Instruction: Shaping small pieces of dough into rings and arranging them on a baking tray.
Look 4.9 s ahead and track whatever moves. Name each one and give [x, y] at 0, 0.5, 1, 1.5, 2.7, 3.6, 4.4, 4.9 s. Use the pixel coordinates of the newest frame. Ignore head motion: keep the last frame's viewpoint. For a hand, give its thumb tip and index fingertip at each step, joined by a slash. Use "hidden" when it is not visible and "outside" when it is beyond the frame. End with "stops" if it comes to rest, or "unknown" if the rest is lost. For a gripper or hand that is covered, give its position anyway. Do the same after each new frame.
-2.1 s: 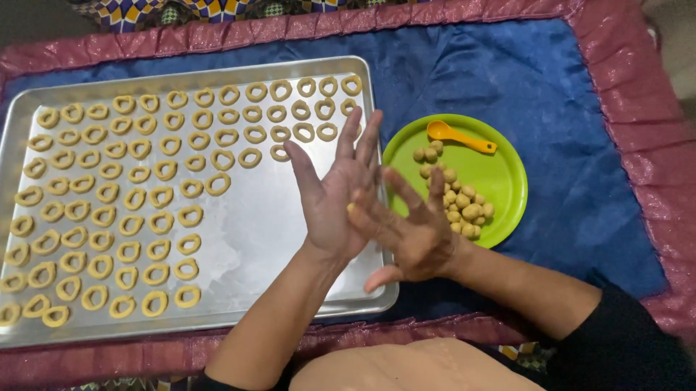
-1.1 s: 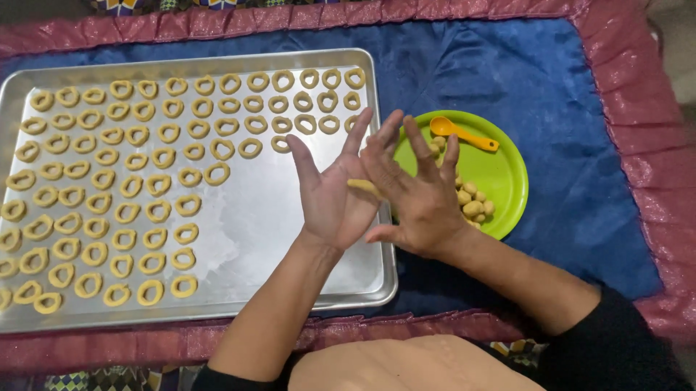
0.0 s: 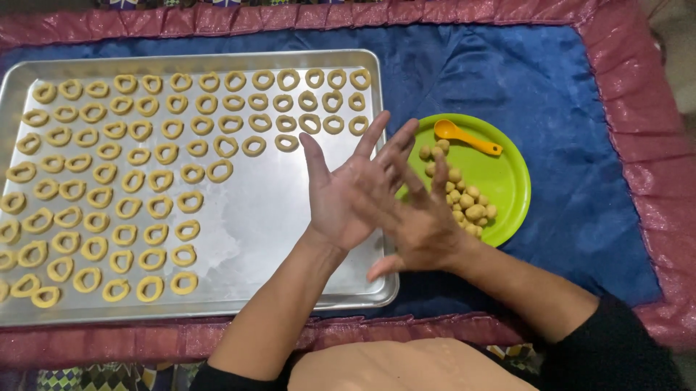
yellow dough piece: [353, 192] [361, 183] hidden hidden [384, 166] [395, 170] [350, 134] [299, 148]
left hand: [298, 139]/[389, 112] [296, 140]/[387, 115] [298, 136]/[387, 114] [299, 136]/[388, 115] [379, 144]/[385, 140] [391, 162]/[387, 157] [344, 137]/[335, 110] [288, 139]/[290, 125]
right hand: [362, 276]/[345, 192] [358, 252]/[358, 165] [353, 282]/[337, 204] [352, 287]/[341, 207] [421, 152]/[404, 131] [406, 153]/[404, 147] [351, 130]/[351, 121] [303, 138]/[309, 133]

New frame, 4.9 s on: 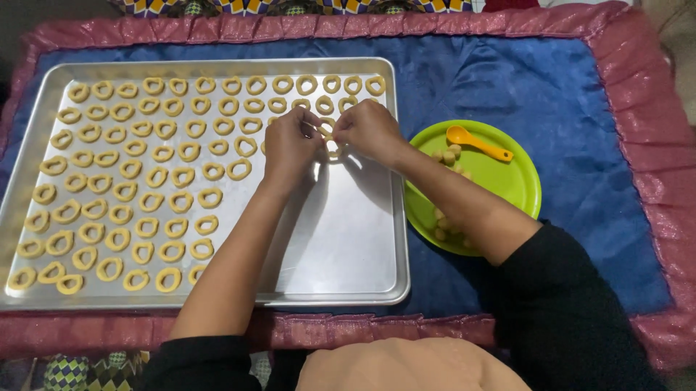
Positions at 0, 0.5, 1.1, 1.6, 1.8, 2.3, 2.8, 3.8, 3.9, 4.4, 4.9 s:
yellow dough piece: [332, 150] [330, 148] [350, 150] stops
yellow dough piece: hidden hidden hidden hidden [417, 165] [382, 180] [370, 199] [376, 189] [365, 206] [391, 193] [395, 193]
left hand: [318, 141]/[321, 128] [318, 145]/[318, 129] [312, 112]/[309, 91] [406, 145]/[401, 124] [372, 139]/[403, 127] [310, 148]/[389, 105] [315, 149]/[394, 109] [314, 151]/[403, 114] [314, 148]/[399, 114] [317, 144]/[407, 117] [317, 144]/[401, 115]
right hand: [333, 141]/[338, 137] [339, 138]/[334, 140] [443, 129]/[441, 131] [451, 156]/[450, 155] [417, 163]/[415, 154] [381, 258]/[380, 170] [371, 278]/[365, 197] [380, 262]/[375, 182] [370, 285]/[359, 215] [387, 234]/[395, 152] [369, 263]/[366, 187]

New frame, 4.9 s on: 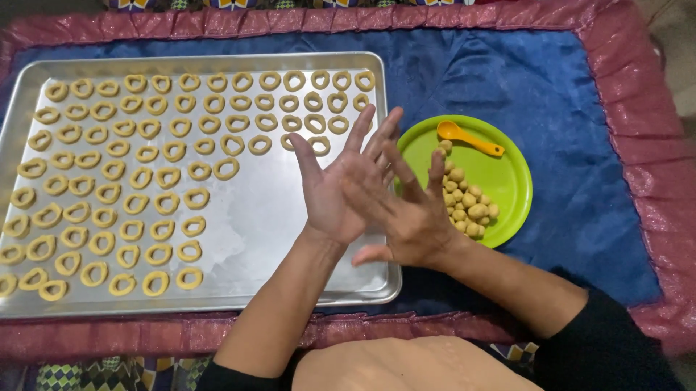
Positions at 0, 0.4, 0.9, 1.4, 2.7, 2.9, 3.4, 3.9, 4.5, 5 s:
yellow dough piece: [370, 187] [372, 187] [361, 183] [350, 180] hidden hidden [375, 155] [392, 165] [367, 149] [342, 156]
left hand: [286, 140]/[373, 106] [294, 137]/[390, 108] [292, 137]/[380, 103] [288, 141]/[379, 108] [383, 151]/[419, 152] [394, 150]/[400, 155] [350, 128]/[351, 121] [389, 153]/[383, 149] [365, 142]/[359, 127] [331, 160]/[332, 144]
right hand: [346, 260]/[340, 182] [363, 224]/[373, 139] [348, 264]/[338, 188] [348, 260]/[349, 171] [395, 162]/[395, 150] [430, 138]/[403, 126] [404, 168]/[406, 157] [407, 152]/[408, 129] [365, 143]/[367, 134] [342, 144]/[347, 143]

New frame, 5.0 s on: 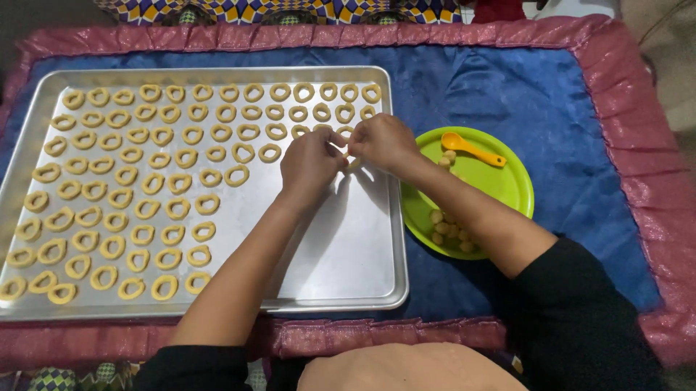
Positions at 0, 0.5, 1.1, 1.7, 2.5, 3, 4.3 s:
yellow dough piece: hidden hidden [447, 160] [417, 167] [363, 179] hidden [363, 190]
left hand: [341, 166]/[342, 150] [333, 159]/[344, 156] [334, 151]/[348, 148] [329, 119]/[333, 102] [278, 157]/[354, 102] [275, 158]/[352, 104] [288, 148]/[375, 117]
right hand: [352, 150]/[356, 149] [352, 146]/[353, 146] [422, 113]/[424, 114] [449, 157]/[452, 148] [354, 248]/[364, 157] [347, 274]/[344, 193] [354, 246]/[357, 163]

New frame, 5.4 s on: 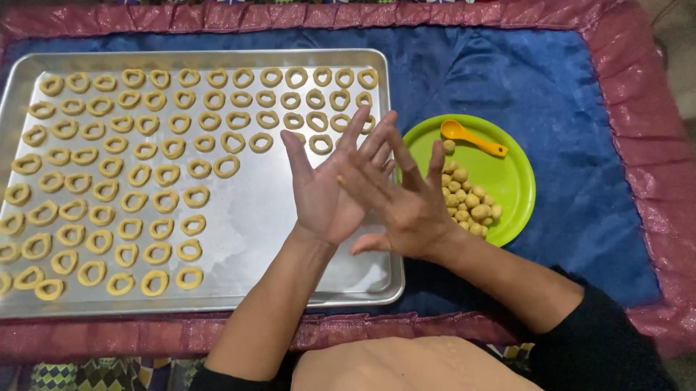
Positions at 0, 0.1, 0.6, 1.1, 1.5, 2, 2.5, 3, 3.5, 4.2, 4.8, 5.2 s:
yellow dough piece: [341, 180] [364, 187] [366, 188] [367, 189] [335, 197] [354, 183] [379, 188] [383, 168] [365, 150] [392, 167] [368, 163] [364, 153]
left hand: [282, 136]/[367, 107] [284, 135]/[375, 106] [284, 137]/[370, 108] [283, 135]/[380, 111] [285, 136]/[372, 107] [284, 135]/[378, 109] [310, 140]/[400, 117] [368, 143]/[377, 145] [330, 128]/[336, 126] [382, 158]/[377, 152] [362, 159]/[358, 137] [349, 150]/[354, 137]
right hand: [343, 251]/[340, 168] [356, 232]/[357, 146] [344, 254]/[336, 176] [362, 242]/[353, 154] [352, 286]/[329, 202] [349, 249]/[343, 163] [361, 201]/[361, 167] [408, 144]/[393, 123] [388, 160]/[394, 152] [398, 153]/[396, 144] [371, 146]/[371, 140] [366, 137]/[367, 139]

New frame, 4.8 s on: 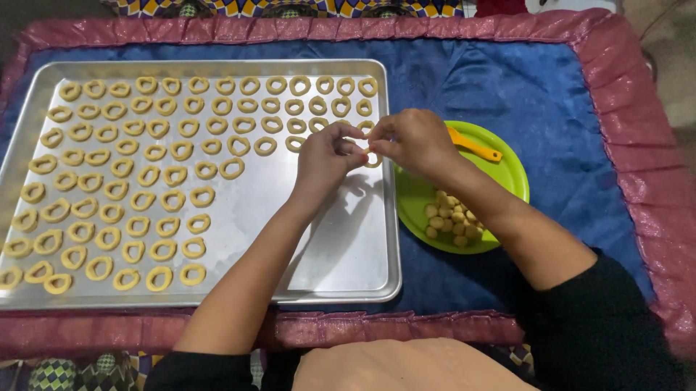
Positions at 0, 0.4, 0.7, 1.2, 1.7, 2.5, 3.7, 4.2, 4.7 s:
yellow dough piece: [372, 159] [369, 152] [370, 149] [382, 148] stops
yellow dough piece: hidden hidden hidden hidden hidden [368, 166] [348, 175] [341, 191] [339, 185]
left hand: [369, 161]/[365, 140] [356, 153]/[361, 140] [349, 148]/[355, 135] [345, 137]/[353, 125] [355, 132]/[357, 124] [297, 144]/[356, 85] [276, 136]/[355, 97] [280, 138]/[358, 103] [277, 130]/[357, 100]
right hand: [377, 149]/[377, 144] [373, 142]/[375, 144] [375, 139]/[377, 144] [436, 129]/[436, 135] [438, 164]/[439, 155] [359, 231]/[370, 134] [350, 256]/[350, 167] [346, 274]/[337, 194] [345, 270]/[337, 191]

